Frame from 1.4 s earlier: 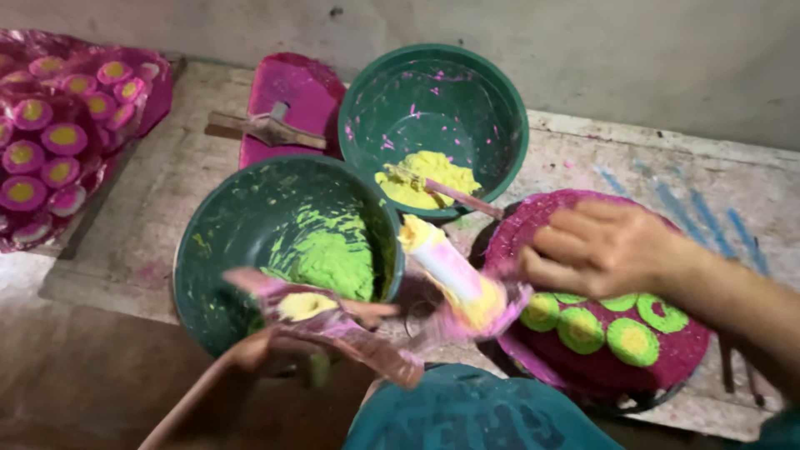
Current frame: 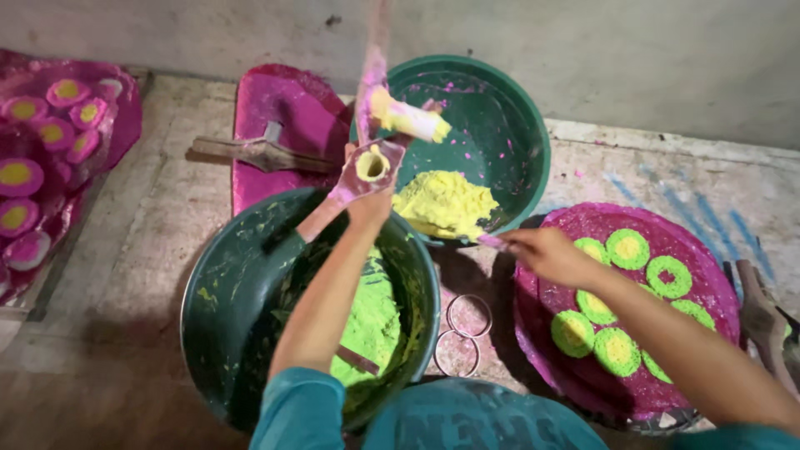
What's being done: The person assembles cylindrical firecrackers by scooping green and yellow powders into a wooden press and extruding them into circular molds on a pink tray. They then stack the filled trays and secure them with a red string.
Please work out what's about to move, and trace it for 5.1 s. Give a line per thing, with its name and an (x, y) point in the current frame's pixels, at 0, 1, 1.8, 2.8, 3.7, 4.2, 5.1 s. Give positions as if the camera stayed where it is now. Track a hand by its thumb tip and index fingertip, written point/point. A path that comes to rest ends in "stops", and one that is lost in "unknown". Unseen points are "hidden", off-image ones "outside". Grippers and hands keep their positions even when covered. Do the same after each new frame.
wooden hand press with white plunger: (372, 150) (526, 288) (605, 321) (600, 331) (421, 215) (379, 179) (773, 449)
wooden-handled spatula with yellow paste: (485, 239) (684, 336) outside outside (503, 300) (486, 254) (483, 228)
left hand: (397, 162)/(380, 147) (539, 312)/(542, 281) (621, 346)/(624, 308) (616, 338)/(616, 299) (438, 232)/(432, 207) (411, 193)/(396, 176) (745, 441)/(745, 407)
right hand: (512, 251)/(497, 237) (677, 368)/(652, 335) outside/(790, 368) outside/(778, 349) (558, 332)/(543, 299) (526, 280)/(513, 254) outside

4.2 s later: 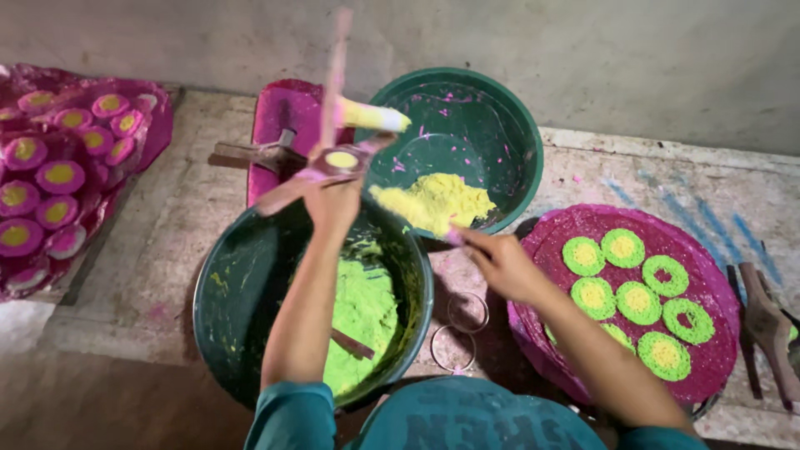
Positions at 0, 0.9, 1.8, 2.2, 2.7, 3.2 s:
wooden hand press with white plunger: (335, 150) (645, 379) outside outside (710, 361) (682, 347)
wooden-handled spatula with yellow paste: (444, 229) (449, 210) stops
round pink tray of green and yellow discs: (625, 310) (625, 310) (623, 313) (600, 304) (641, 295) (641, 295)
left hand: (363, 163)/(351, 148) (641, 386)/(649, 358) (567, 395)/(525, 358) (516, 263)/(507, 242) (611, 281)/(660, 255) (578, 279)/(596, 278)
right hand: (466, 245)/(455, 222) (713, 429)/(783, 420) outside outside/(798, 346) (799, 382)/(723, 423) (741, 375)/(718, 413)

